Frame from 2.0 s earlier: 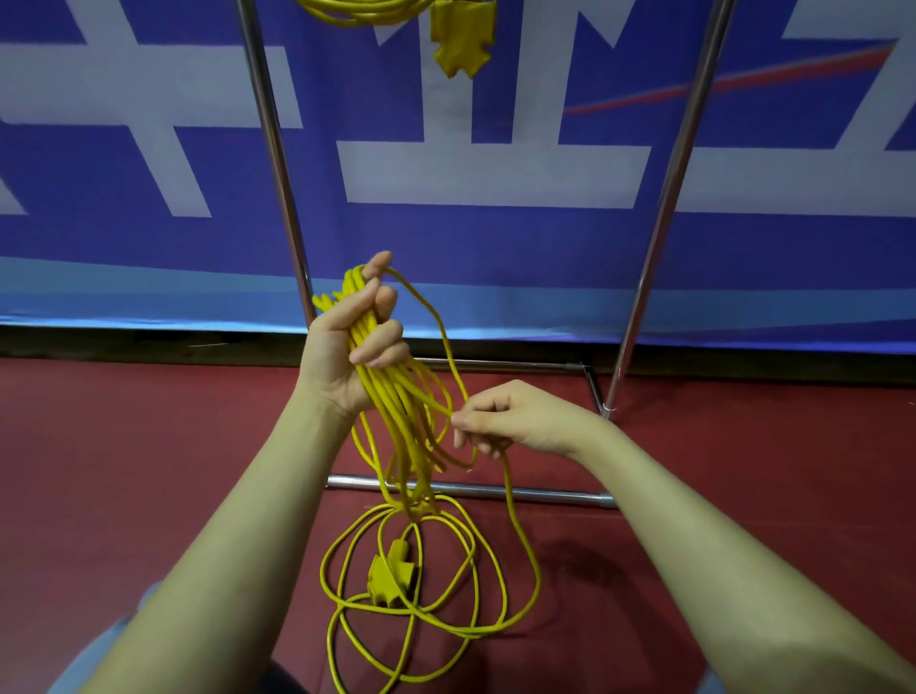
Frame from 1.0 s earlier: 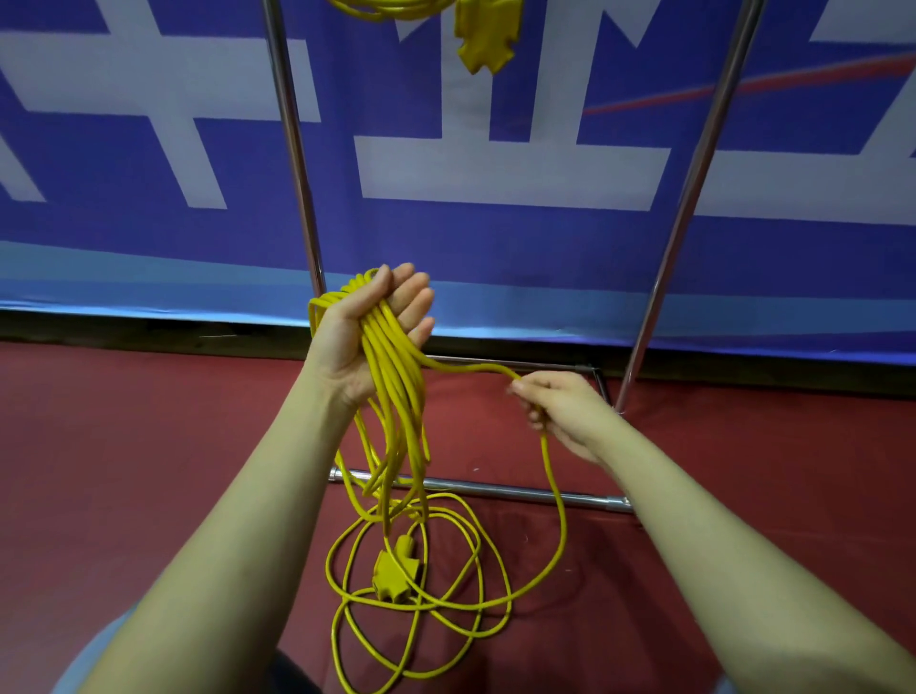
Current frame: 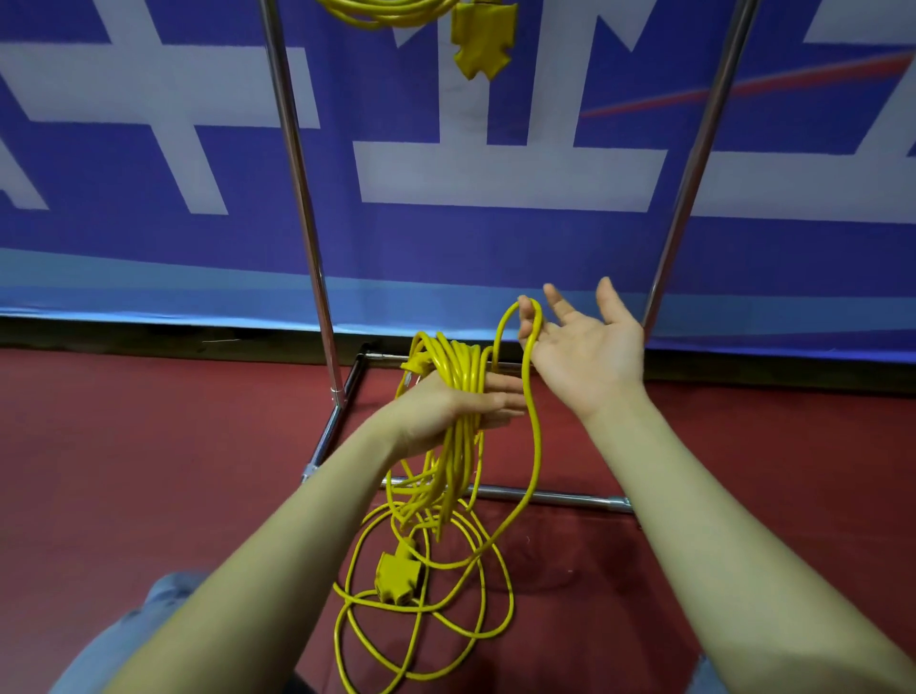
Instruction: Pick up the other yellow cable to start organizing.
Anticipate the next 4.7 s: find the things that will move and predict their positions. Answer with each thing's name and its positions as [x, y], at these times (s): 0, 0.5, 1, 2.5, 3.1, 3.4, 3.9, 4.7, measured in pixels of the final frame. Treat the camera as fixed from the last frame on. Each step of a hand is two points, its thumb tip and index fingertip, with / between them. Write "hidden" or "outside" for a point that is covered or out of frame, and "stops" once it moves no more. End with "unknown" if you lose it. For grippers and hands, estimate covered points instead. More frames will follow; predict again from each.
yellow extension cord: [455, 441] [468, 426] [421, 414] [438, 422] [443, 441] [459, 432] [432, 423] [409, 429]
left hand: [512, 406]/[527, 392] [504, 362]/[509, 349] [433, 320]/[442, 306] [431, 321]/[452, 309] [483, 390]/[509, 384] [486, 360]/[490, 359] [422, 318]/[442, 306] [410, 306]/[409, 321]
right hand: [588, 278]/[539, 288] [554, 298]/[539, 308] [483, 360]/[476, 376] [470, 368]/[474, 370] [544, 301]/[547, 306] [532, 319]/[526, 328] [461, 397]/[464, 395] [443, 410]/[456, 437]

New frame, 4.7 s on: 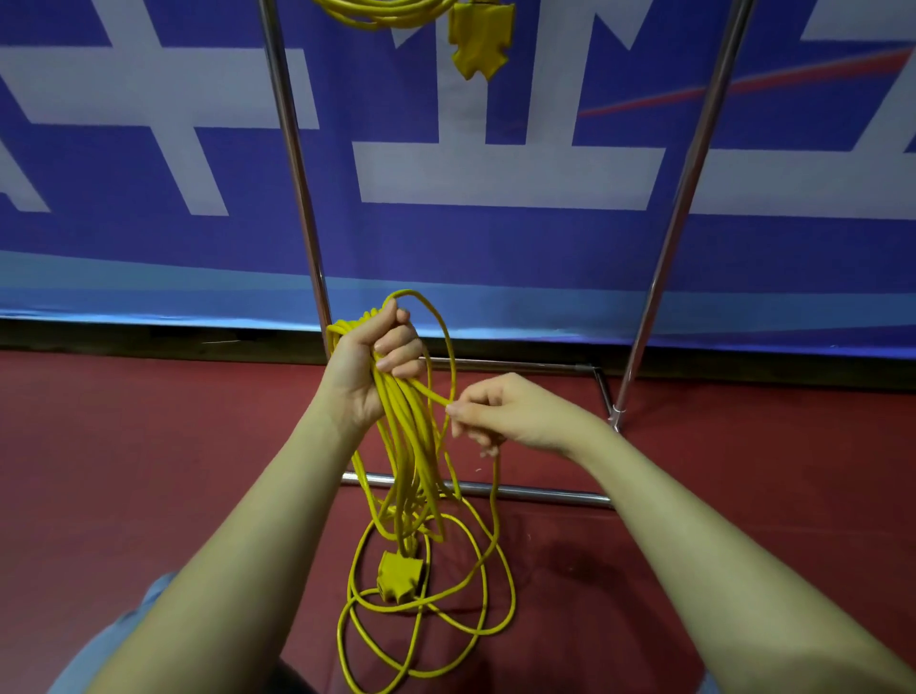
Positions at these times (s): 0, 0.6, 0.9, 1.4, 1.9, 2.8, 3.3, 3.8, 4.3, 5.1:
yellow extension cord: [409, 426] [394, 416] [388, 419] [400, 419] [387, 417] [454, 425] [431, 419] [432, 430] [465, 417] [422, 437]
left hand: [409, 304]/[409, 319] [388, 300]/[397, 304] [384, 295]/[384, 313] [376, 286]/[379, 308] [403, 302]/[404, 323] [490, 363]/[496, 353] [426, 312]/[444, 303] [483, 404]/[501, 382] [474, 345]/[484, 332] [465, 387]/[487, 376]
right hand: [443, 407]/[456, 434] [465, 393]/[464, 423] [457, 392]/[459, 428] [469, 416]/[472, 432] [511, 367]/[508, 358] [565, 297]/[526, 307] [460, 398]/[457, 392] [543, 309]/[547, 309] [502, 377]/[495, 378] [525, 313]/[514, 314]

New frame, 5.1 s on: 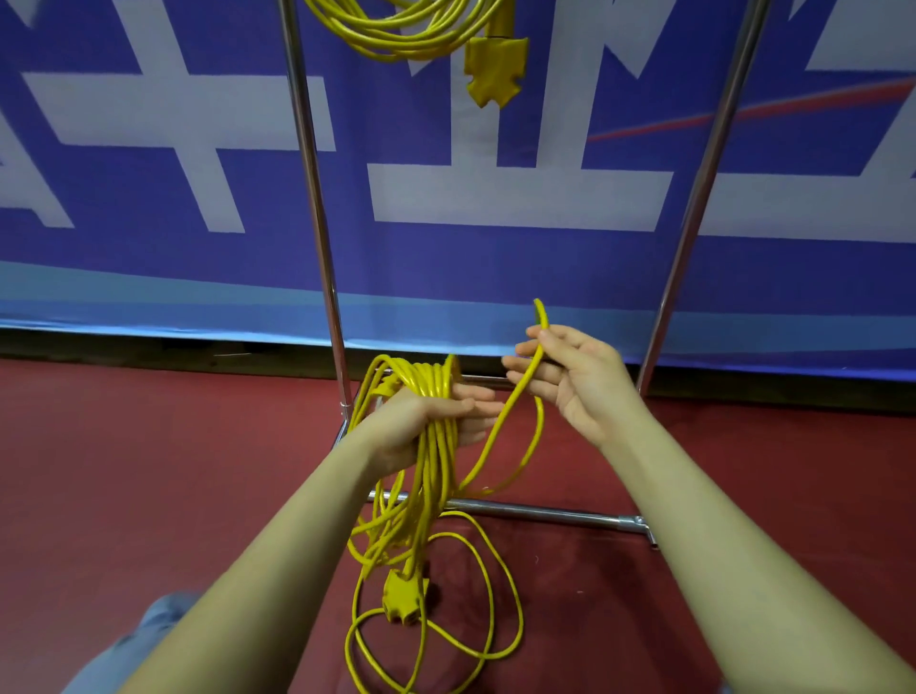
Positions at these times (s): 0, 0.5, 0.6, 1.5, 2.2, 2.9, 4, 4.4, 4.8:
yellow extension cord: [434, 455] [471, 448] [470, 444] [422, 444] [430, 443] [411, 440] [407, 445] [463, 459] [467, 453]
left hand: [477, 406]/[499, 395] [505, 392]/[504, 375] [487, 375]/[494, 361] [440, 351]/[464, 345] [421, 328]/[440, 333] [437, 331]/[429, 349] [456, 372]/[464, 395] [512, 437]/[524, 431] [499, 392]/[509, 382]
right hand: [537, 334]/[526, 334] [533, 357]/[525, 371] [511, 388]/[504, 399] [503, 359]/[496, 376] [474, 387]/[473, 411] [479, 429]/[507, 450] [546, 346]/[531, 350] [579, 314]/[541, 329] [534, 353]/[525, 362]

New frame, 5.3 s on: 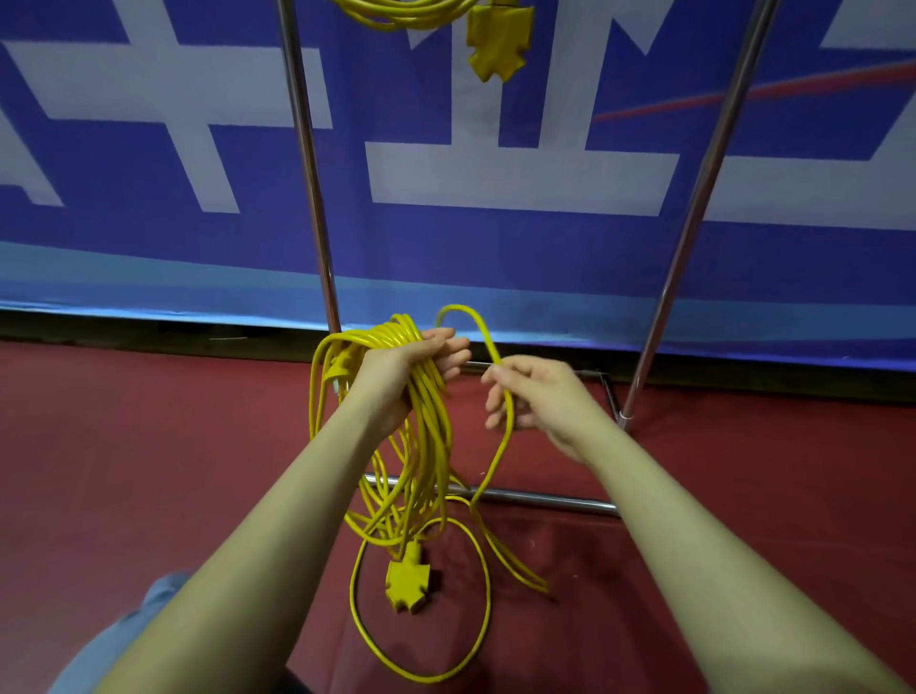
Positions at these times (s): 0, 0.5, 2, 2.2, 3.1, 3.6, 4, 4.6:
yellow extension cord: [428, 432] [457, 442] [443, 443] [466, 450] [451, 430] [435, 429] [427, 428] [420, 425]
left hand: [445, 338]/[456, 331] [506, 414]/[523, 404] [487, 390]/[509, 381] [513, 407]/[530, 399] [455, 333]/[471, 321] [433, 317]/[450, 319] [442, 323]/[442, 319] [432, 311]/[429, 315]
right hand: [492, 373]/[484, 386] [563, 300]/[557, 305] [533, 321]/[531, 329] [541, 318]/[540, 326] [474, 401]/[477, 398] [475, 396]/[465, 412] [472, 410]/[475, 436] [467, 418]/[475, 444]

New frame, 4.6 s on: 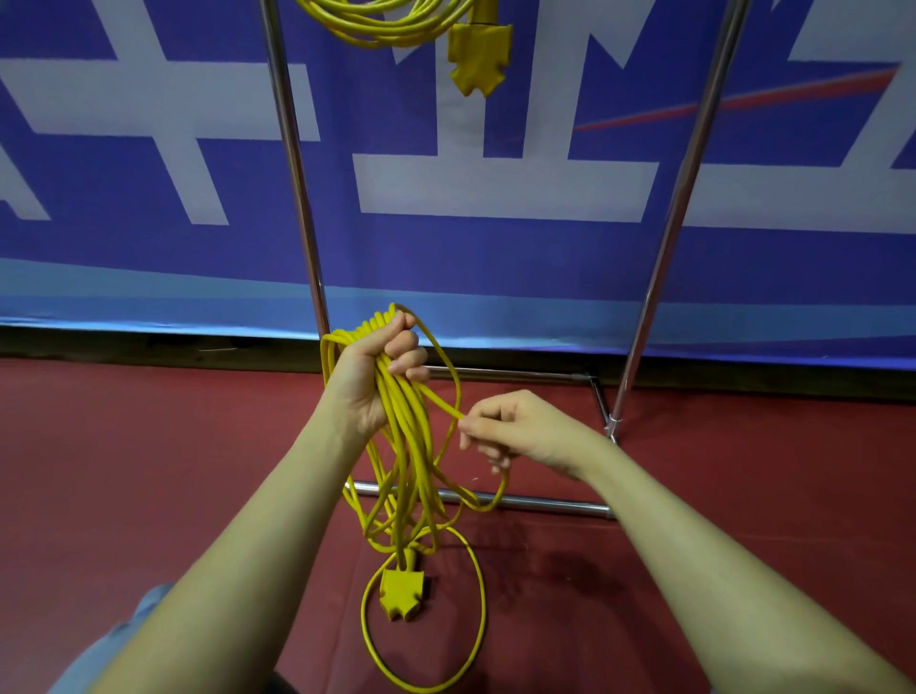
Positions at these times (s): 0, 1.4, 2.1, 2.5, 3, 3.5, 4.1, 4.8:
yellow extension cord: [408, 429] [421, 429] [477, 427] [442, 421] [411, 437] [444, 453] [466, 436] [425, 433]
left hand: [417, 318]/[415, 322] [477, 379]/[472, 388] [485, 354]/[492, 339] [451, 330]/[450, 317] [458, 363]/[473, 361] [489, 399]/[504, 400] [484, 364]/[496, 353] [434, 341]/[448, 333]
right hand: [455, 422]/[463, 447] [547, 333]/[525, 335] [537, 341]/[527, 345] [475, 407]/[478, 397] [534, 334]/[525, 341] [552, 316]/[542, 321] [531, 358]/[523, 363] [504, 349]/[495, 363]

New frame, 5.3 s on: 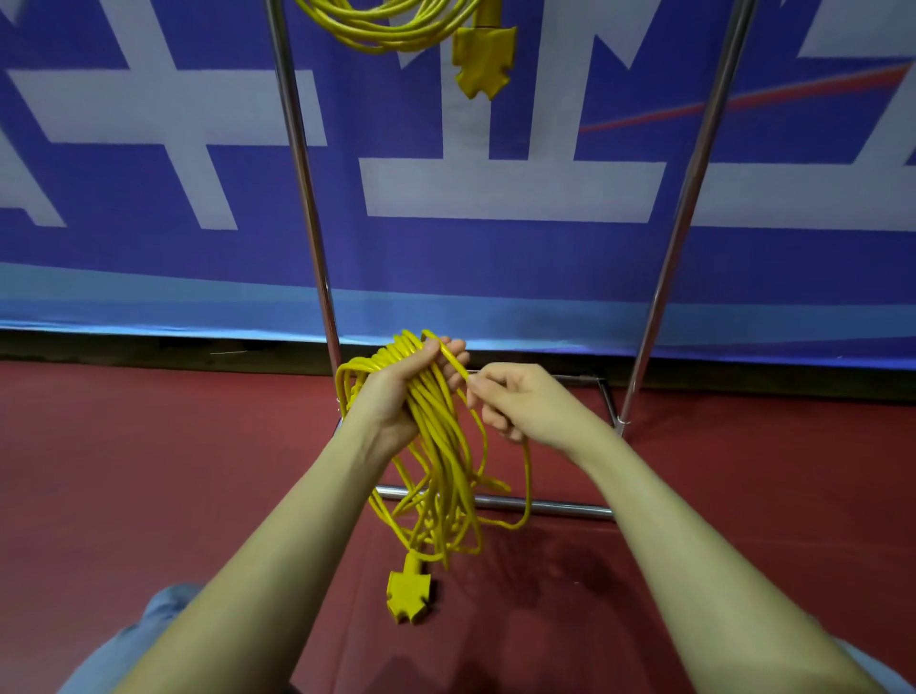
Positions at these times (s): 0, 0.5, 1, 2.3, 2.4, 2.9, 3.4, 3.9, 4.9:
yellow extension cord: [439, 441] [426, 439] [415, 430] [409, 435] [410, 433] [404, 432] [404, 428] [424, 440] [440, 434]
left hand: [441, 341]/[457, 340] [433, 338]/[457, 333] [401, 315]/[413, 317] [434, 332]/[437, 343] [433, 330]/[437, 343] [419, 320]/[420, 331] [438, 328]/[437, 350] [480, 404]/[481, 415] [452, 341]/[449, 333]
right hand: [467, 377]/[472, 407] [483, 373]/[489, 419] [482, 418]/[479, 439] [477, 452]/[492, 479] [480, 454]/[496, 479] [480, 436]/[502, 464] [502, 411]/[515, 425] [529, 350]/[535, 347] [466, 418]/[474, 432]

